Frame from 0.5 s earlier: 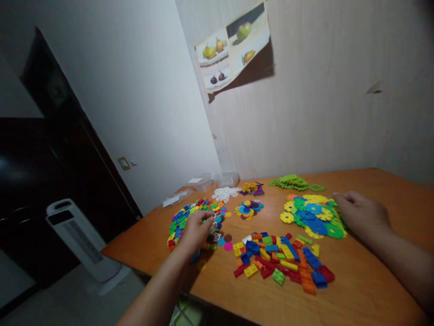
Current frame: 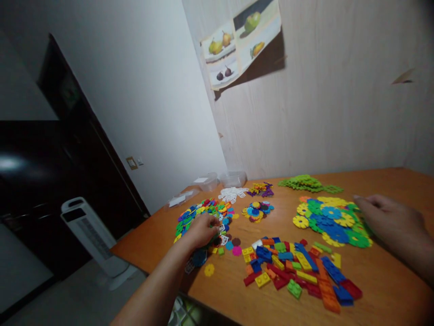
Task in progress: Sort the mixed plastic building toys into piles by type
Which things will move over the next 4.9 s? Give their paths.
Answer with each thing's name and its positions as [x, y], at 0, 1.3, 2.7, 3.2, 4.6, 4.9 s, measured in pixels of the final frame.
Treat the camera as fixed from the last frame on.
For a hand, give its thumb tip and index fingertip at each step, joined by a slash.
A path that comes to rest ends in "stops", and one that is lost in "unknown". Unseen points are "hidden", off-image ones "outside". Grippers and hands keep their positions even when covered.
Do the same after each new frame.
left hand: [218, 230]/[220, 229] [225, 211]/[220, 212] [223, 228]/[220, 225] [226, 190]/[221, 189] [225, 245]/[226, 240] [225, 244]/[225, 238]

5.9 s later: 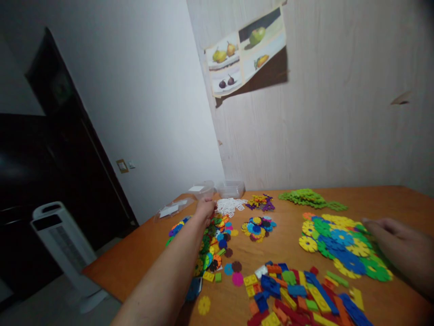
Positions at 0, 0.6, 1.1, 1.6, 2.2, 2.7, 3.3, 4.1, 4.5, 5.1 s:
small brown disc: [237, 266] [237, 266] [237, 266] [237, 266] [237, 266] [239, 266] [254, 225] hidden hidden hidden
small magenta disc: [238, 279] [238, 279] [238, 279] [238, 279] [238, 279] [238, 279] [238, 279] [242, 274] [241, 260] [247, 237]
left hand: [221, 198]/[219, 197] [226, 248]/[227, 247] [227, 256]/[229, 254] [238, 238]/[238, 235] [238, 250]/[240, 246] [235, 271]/[238, 264] [255, 228]/[250, 224] [238, 280]/[238, 271] [242, 261]/[239, 256] [232, 257]/[233, 253]

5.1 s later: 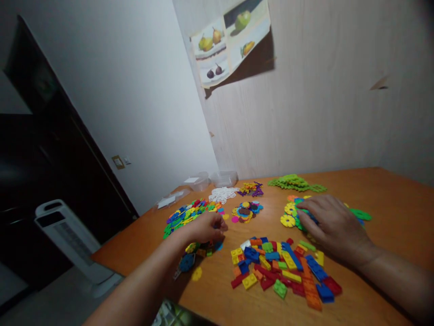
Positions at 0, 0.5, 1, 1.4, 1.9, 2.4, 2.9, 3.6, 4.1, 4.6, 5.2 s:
small light blue disc: [219, 245] [222, 245] [224, 241] [233, 209] hidden hidden hidden hidden hidden hidden hidden
small lime green brick: [210, 252] [210, 252] [210, 252] [210, 252] [210, 252] [210, 252] [214, 251] [220, 249] [245, 249] stops
left hand: [222, 236]/[223, 233] [216, 249]/[217, 245] [221, 245]/[220, 238] [234, 210]/[231, 208] [216, 233]/[216, 233] [226, 235]/[225, 235] [225, 239]/[227, 239] [219, 253]/[220, 252] [245, 258]/[246, 253] [216, 242]/[218, 240] [204, 257]/[206, 255]

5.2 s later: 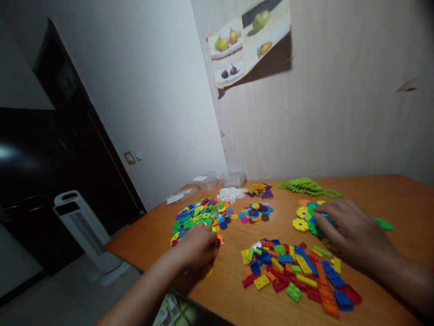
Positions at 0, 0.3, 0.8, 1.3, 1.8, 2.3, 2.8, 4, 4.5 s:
small yellow brick: hidden [241, 237] [273, 243] hidden hidden hidden hidden hidden hidden
small yellow flower disc: [210, 271] [210, 271] [210, 271] [210, 271] [208, 271] [217, 262] [247, 211] hidden hidden
left hand: [213, 254]/[215, 252] [241, 240]/[238, 240] [273, 247]/[269, 244] [215, 246]/[216, 244] [204, 281]/[205, 273] [214, 265]/[215, 260] [245, 218]/[243, 211] [165, 224]/[169, 231] [166, 215]/[172, 219]

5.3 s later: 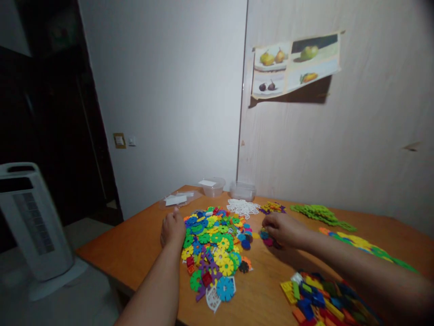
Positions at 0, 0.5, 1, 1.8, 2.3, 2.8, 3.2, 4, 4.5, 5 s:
right hand: [270, 229]/[267, 231] [264, 230]/[263, 231] [254, 239]/[253, 238] [245, 244]/[247, 239] [259, 218]/[262, 223] [283, 224]/[293, 229] [286, 229]/[293, 232] [313, 222]/[319, 227] [280, 240]/[281, 244] [252, 248]/[246, 247]

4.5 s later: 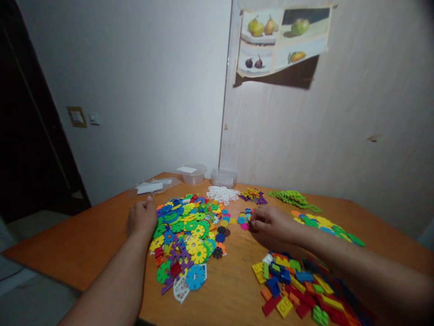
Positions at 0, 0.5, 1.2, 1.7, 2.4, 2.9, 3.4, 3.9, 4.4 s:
small dark blue disc: [220, 237] [220, 237] [220, 237] [222, 235] [255, 214] hidden hidden hidden hidden
small brown disc: [222, 230] [224, 229] [259, 212] hidden hidden hidden hidden hidden hidden
right hand: [256, 225]/[256, 229] [228, 234]/[223, 234] [258, 211]/[263, 215] [230, 239]/[231, 236] [254, 211]/[262, 215] [230, 226]/[226, 222] [229, 210]/[229, 212] [228, 208]/[229, 210] [256, 210]/[263, 211]

